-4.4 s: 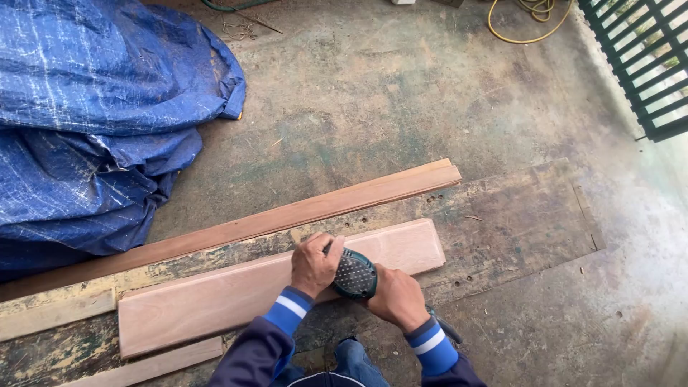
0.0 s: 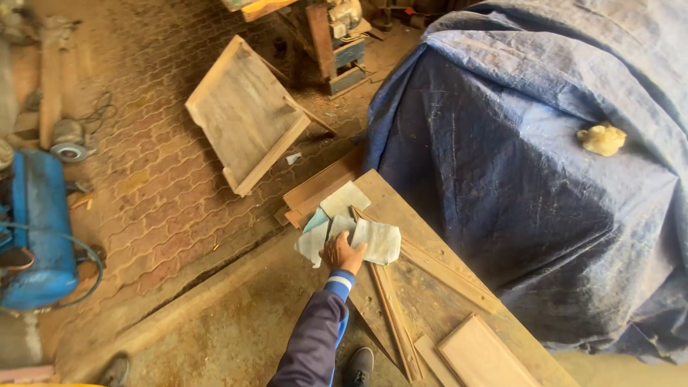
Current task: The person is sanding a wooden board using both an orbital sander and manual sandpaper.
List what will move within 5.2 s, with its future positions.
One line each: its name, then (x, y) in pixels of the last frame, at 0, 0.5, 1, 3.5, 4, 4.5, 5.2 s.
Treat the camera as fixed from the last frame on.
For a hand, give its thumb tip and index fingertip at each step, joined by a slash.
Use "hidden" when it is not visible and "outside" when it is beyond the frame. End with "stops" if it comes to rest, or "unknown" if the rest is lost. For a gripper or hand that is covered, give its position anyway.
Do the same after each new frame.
white-green sandpaper sheet: (376, 241) (445, 324) outside outside outside outside outside
reddish-brown sandpaper piece: hidden (369, 242) (360, 238) hidden hidden hidden (481, 370)
wide wooden board: (495, 360) (495, 360) (495, 360) hidden hidden hidden outside
left hand: (364, 244)/(346, 230) (435, 329)/(430, 329) (355, 261)/(353, 227) unknown

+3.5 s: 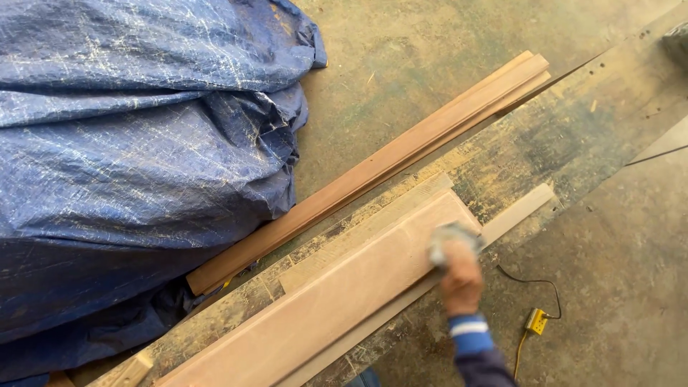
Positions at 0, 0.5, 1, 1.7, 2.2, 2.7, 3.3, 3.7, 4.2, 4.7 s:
white-green sandpaper sheet: (454, 243) (437, 225) (448, 223) (449, 229) (362, 282) (340, 270) (344, 318) (382, 292) (326, 290) (234, 375)
wide wooden board: hidden hidden hidden (339, 313) (247, 369) (240, 380) (254, 362) (254, 365) (235, 381) (244, 374)
right hand: (430, 261)/(433, 251) (424, 241)/(421, 232) (430, 240)/(426, 230) (427, 250)/(426, 238) (348, 301)/(337, 286) (332, 292)/(323, 278) (337, 337)/(336, 322) (363, 307)/(364, 295) (328, 315)/(310, 302) (259, 368)/(231, 384)

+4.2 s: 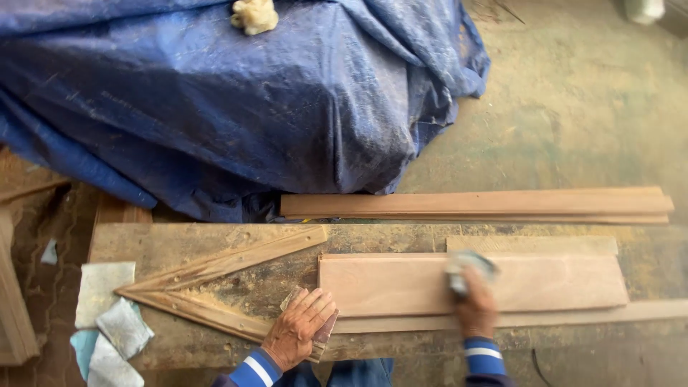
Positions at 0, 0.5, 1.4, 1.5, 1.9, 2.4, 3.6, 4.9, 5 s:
white-green sandpaper sheet: (471, 270) (376, 284) (326, 263) (330, 260) (325, 256) (325, 256) (321, 254) (435, 250) (410, 249)
reddish-brown sandpaper piece: (312, 316) (386, 329) (372, 323) (373, 324) (374, 322) stops
wide wooden board: (478, 284) (457, 278) (432, 271) (437, 272) (436, 268) (437, 269) (446, 274) (433, 282) (426, 285)
left hand: (314, 326)/(334, 304) (409, 337)/(403, 313) (407, 331)/(403, 310) (407, 333)/(402, 311) (409, 333)/(403, 311) (409, 332)/(404, 310) (402, 334)/(397, 312) (406, 329)/(399, 307) (407, 330)/(400, 308)
right hand: (454, 290)/(453, 270) (398, 292)/(373, 289) (346, 273)/(324, 267) (353, 264)/(334, 259) (349, 261)/(335, 257) (351, 261)/(334, 259) (341, 263)/(328, 259) (442, 257)/(426, 253) (420, 260)/(405, 255)

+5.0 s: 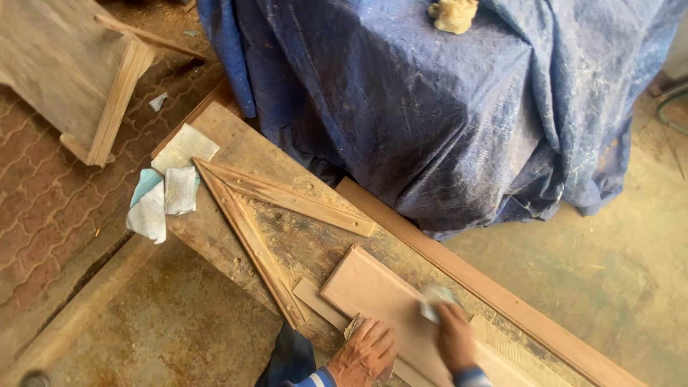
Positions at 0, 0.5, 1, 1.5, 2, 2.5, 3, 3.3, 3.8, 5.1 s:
white-green sandpaper sheet: (436, 301) (478, 330) (430, 295) (443, 304) (410, 279) (455, 346) (308, 284) (337, 310) (335, 312) (311, 289)
reddish-brown sandpaper piece: (365, 336) (364, 333) (364, 334) (363, 333) (364, 335) (317, 267) (340, 242) stops
wide wooden board: (430, 342) (466, 361) (472, 371) (478, 377) (458, 361) (437, 357) (451, 357) (451, 359) (450, 363) (458, 368)
left hand: (385, 364)/(392, 342) (375, 356)/(390, 331) (370, 353)/(389, 332) (367, 350)/(389, 329) (378, 360)/(389, 335) (320, 277)/(333, 269) (339, 251)/(346, 251) (342, 247)/(349, 254) (340, 242)/(347, 246) (343, 244)/(347, 248)
right hand: (439, 317)/(429, 303) (483, 355)/(474, 333) (440, 321)/(435, 305) (448, 334)/(444, 316) (414, 298)/(408, 288) (449, 364)/(446, 343) (308, 305)/(306, 284) (331, 320)/(330, 303) (329, 320)/(330, 299) (308, 305)/(311, 287)

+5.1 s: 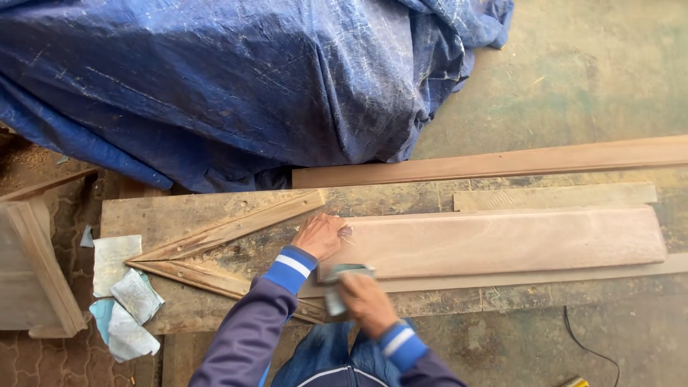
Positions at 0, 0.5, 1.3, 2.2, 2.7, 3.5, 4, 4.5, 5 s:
white-green sandpaper sheet: (344, 285) (329, 283) (403, 268) (580, 219) (591, 216) (564, 217) (586, 216) (417, 233) (455, 228)
reddish-brown sandpaper piece: (335, 231) (336, 229) (350, 246) (346, 258) (360, 258) (352, 260) (354, 261) (363, 263) (363, 265)
wide wooden board: (495, 243) (495, 244) (462, 247) (443, 253) (465, 261) (452, 262) (457, 263) (487, 262) (474, 259)
left hand: (337, 231)/(343, 231) (336, 230)/(342, 232) (355, 255)/(373, 232) (355, 266)/(361, 240) (360, 271)/(380, 241) (353, 274)/(374, 241) (357, 274)/(377, 242) (367, 272)/(384, 242) (367, 272)/(383, 241)
right hand: (352, 299)/(342, 284) (337, 299)/(331, 288) (414, 283)/(410, 261) (576, 238)/(571, 221) (584, 228)/(574, 215) (582, 230)/(565, 217) (591, 231)/(581, 219) (426, 246)/(418, 237) (464, 241)/(451, 231)

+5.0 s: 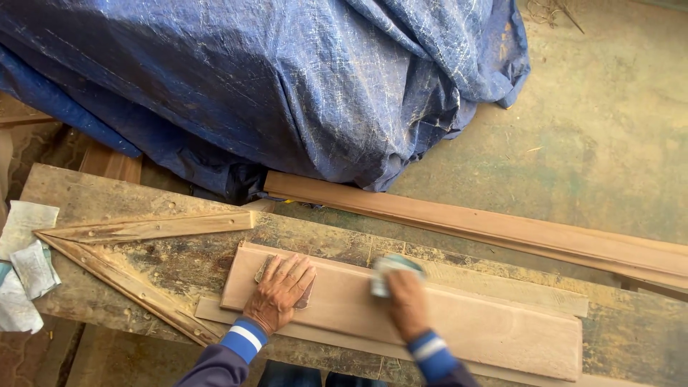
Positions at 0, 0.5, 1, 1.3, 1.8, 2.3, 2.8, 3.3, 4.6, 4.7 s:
white-green sandpaper sheet: (394, 273) (560, 319) (538, 315) (484, 299) (504, 306) (531, 312) (547, 315) (495, 291) (375, 275) (342, 269)
reddish-brown sandpaper piece: (287, 283) (282, 278) (277, 273) (277, 271) (273, 268) (272, 264) (272, 265) (273, 270) (277, 278) (274, 278)
wide wooden board: (398, 312) (389, 310) (377, 304) (378, 304) (369, 301) (370, 300) (374, 300) (378, 300) (403, 303) (391, 305)
left hand: (290, 291)/(313, 265) (284, 285)/(310, 264) (277, 284)/(306, 260) (278, 284)/(306, 260) (276, 285)/(302, 257) (273, 280)/(301, 254) (273, 280)/(301, 254) (273, 284)/(301, 256) (288, 285)/(302, 261) (287, 286)/(301, 261)
right hand: (399, 289)/(390, 275) (563, 336)/(559, 316) (545, 328)/(539, 311) (502, 304)/(493, 294) (519, 318)/(515, 300) (536, 315)/(533, 304) (534, 315)/(541, 305) (487, 296)/(495, 283) (364, 289)/(368, 274) (344, 291)/(344, 270)

